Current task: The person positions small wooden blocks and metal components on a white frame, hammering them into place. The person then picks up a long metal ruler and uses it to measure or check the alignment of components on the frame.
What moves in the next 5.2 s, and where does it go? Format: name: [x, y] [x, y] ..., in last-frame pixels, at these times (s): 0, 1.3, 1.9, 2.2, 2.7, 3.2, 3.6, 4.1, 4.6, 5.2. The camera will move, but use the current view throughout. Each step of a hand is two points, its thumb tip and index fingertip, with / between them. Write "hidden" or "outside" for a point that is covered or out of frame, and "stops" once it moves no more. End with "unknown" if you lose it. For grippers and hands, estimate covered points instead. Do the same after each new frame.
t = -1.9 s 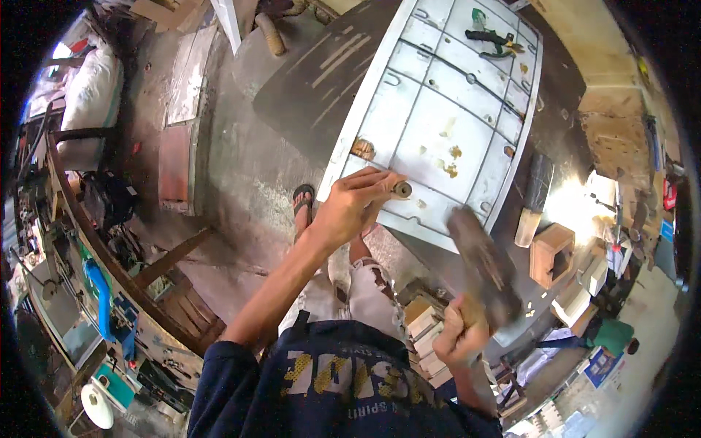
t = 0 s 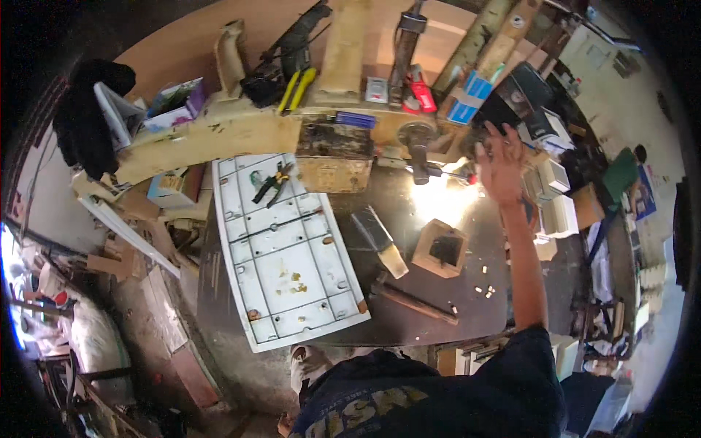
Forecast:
cylindrical metal punch: hidden [249, 378] [247, 366] [241, 335] [232, 320] [273, 286] [282, 294] stops
small metal insert: hidden hidden hidden hidden hidden hidden [359, 133] [300, 225] [303, 250] [304, 249]
left hand: [283, 393]/[281, 395] [248, 374]/[250, 381] [237, 363]/[241, 356] [229, 328]/[235, 321] [208, 328]/[219, 319] [275, 289]/[270, 282] [275, 318]/[262, 309] [275, 319]/[266, 310] [276, 357]/[269, 350] [269, 352]/[262, 344]
right hand: [480, 150]/[492, 124] [509, 112]/[541, 130] [442, 214]/[457, 206] [350, 278]/[366, 269] [340, 307]/[352, 302] [411, 276]/[412, 273] [361, 136]/[363, 119] [307, 225]/[302, 215] [305, 247]/[307, 246] [308, 252]/[303, 244]

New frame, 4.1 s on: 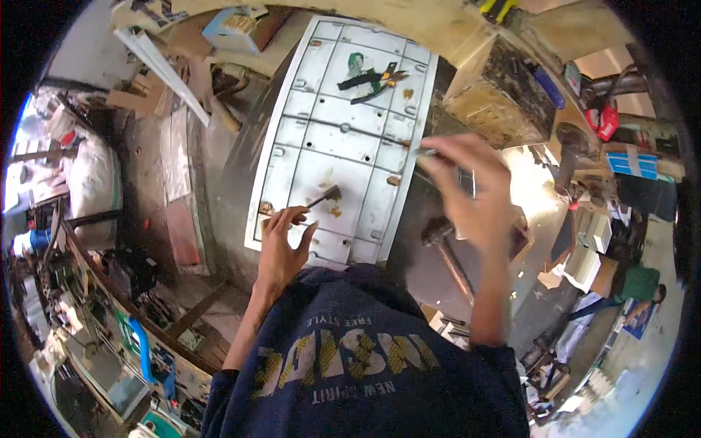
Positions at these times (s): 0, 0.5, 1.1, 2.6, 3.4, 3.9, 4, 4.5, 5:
wooden block wrapped in black tape: [467, 182] [467, 182] [467, 182] [406, 135] [428, 114] [399, 124] [373, 112] [454, 195] [454, 195]
small metal insert: [423, 151] [375, 157] [375, 156] hidden hidden hidden hidden hidden hidden
left hand: [313, 227]/[306, 213] [295, 268]/[289, 257] [288, 259]/[284, 247] [255, 237]/[252, 231] [255, 241]/[250, 235] [256, 230]/[251, 233] [244, 243]/[236, 233] [229, 224]/[215, 214] [227, 220]/[207, 206]
right hand: [433, 157]/[431, 141] [379, 156]/[380, 155] [378, 162]/[376, 149] [415, 123]/[405, 103] [416, 110]/[412, 87] [371, 127]/[387, 116] [344, 125]/[357, 108] [435, 252]/[447, 242] [502, 295]/[512, 296]

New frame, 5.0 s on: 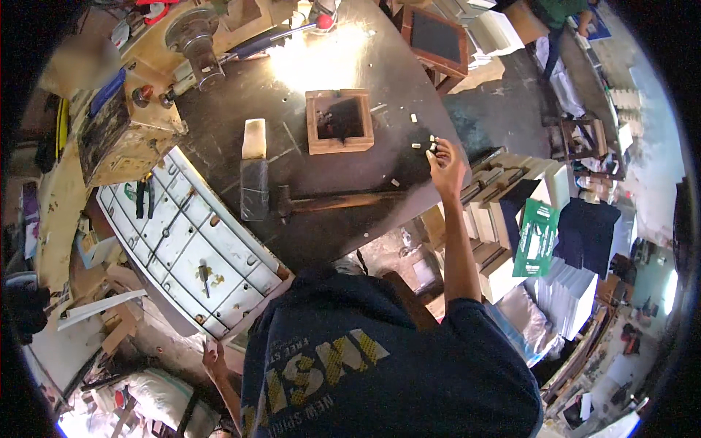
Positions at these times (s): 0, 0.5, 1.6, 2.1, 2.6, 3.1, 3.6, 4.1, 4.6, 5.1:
wooden block wrapped in black tape: [254, 171] [254, 171] [254, 171] [254, 171] [254, 171] [259, 182] [159, 233] [142, 254] [138, 247] [153, 239]
small cream dowel peg: hidden [431, 140] [198, 279] [186, 235] stops
small cream dowel peg: hidden [443, 145] [208, 278] [199, 294] [195, 306] [195, 316] [196, 330] stops
left hand: [212, 342]/[198, 346] [221, 351]/[202, 360] [205, 278]/[202, 269] [197, 296]/[203, 290] [193, 308]/[196, 302] [194, 320]/[195, 313] [197, 334]/[197, 328] stops
right hand: [429, 151]/[439, 140] [431, 135]/[437, 134] [210, 267]/[213, 260] [203, 222]/[195, 221] [204, 221]/[195, 222] [265, 177]/[240, 177] [152, 229]/[126, 203] [138, 259]/[130, 248] [140, 266]/[121, 242] [152, 255]/[140, 239]

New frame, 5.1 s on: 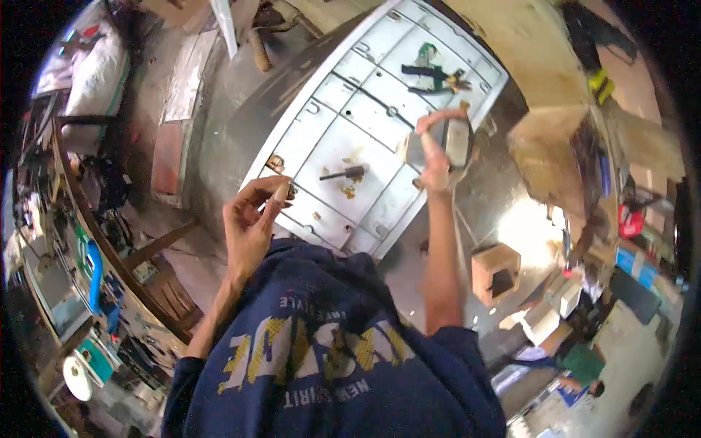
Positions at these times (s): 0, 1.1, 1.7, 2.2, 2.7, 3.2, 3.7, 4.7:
wooden block wrapped in black tape: [440, 145] [461, 198] [461, 198] [461, 198] [461, 198] [461, 198] [462, 184] [488, 233]
small cream dowel peg: [287, 186] [351, 191] hidden hidden hidden hidden hidden hidden
left hand: [282, 188]/[285, 180] [340, 191]/[354, 187] [384, 167]/[397, 140] [352, 158]/[364, 123] [284, 157]/[282, 138] [281, 160]/[280, 148] [285, 169]/[284, 154] [393, 149]/[401, 148]
right hand: [422, 140]/[439, 121] [426, 184]/[444, 164] [420, 182]/[425, 173] [403, 162]/[407, 153] [404, 160]/[404, 151] [404, 160]/[405, 148] [452, 193]/[481, 171] [457, 215]/[481, 212]

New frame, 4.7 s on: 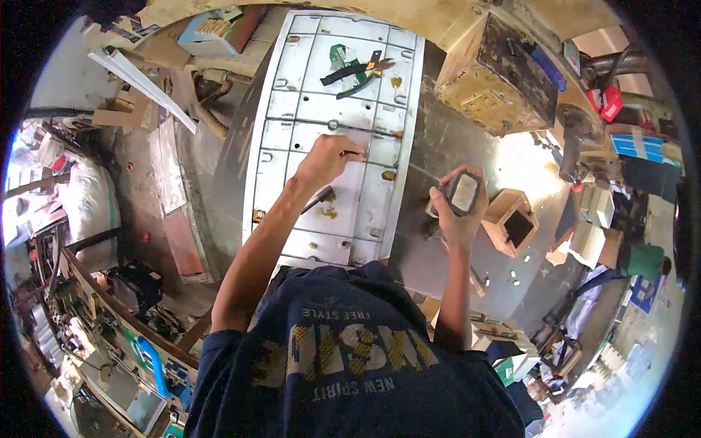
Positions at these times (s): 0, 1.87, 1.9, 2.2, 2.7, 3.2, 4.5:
left hand: [356, 154]/[363, 150] [348, 159]/[359, 153] [347, 159]/[359, 153] [341, 157]/[356, 155] [353, 155]/[358, 152] [358, 157]/[366, 151] [346, 157]/[363, 150]

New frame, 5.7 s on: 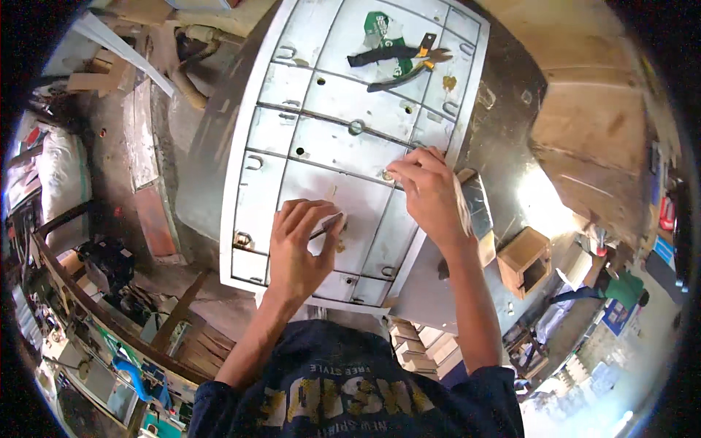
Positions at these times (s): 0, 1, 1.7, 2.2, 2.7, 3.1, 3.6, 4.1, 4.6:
wooden block wrapped in black tape: [476, 214] [476, 214] [476, 214] [476, 214] [476, 214] [474, 206] [489, 258] [450, 147] [441, 195]
left hand: [334, 225]/[335, 210] [371, 288]/[370, 272] [359, 284]/[356, 268] [356, 281]/[352, 265] [355, 281]/[350, 267] [312, 268]/[302, 262] [235, 282]/[242, 263] [243, 274]/[245, 262] [229, 287]/[216, 279]
right hand: [408, 179]/[393, 166] [398, 181]/[400, 158] [398, 187]/[402, 156] [400, 188]/[391, 173] [400, 189]/[394, 167] [471, 221]/[487, 170] [518, 338]/[534, 259] [480, 131]/[469, 100] [425, 198]/[437, 145]

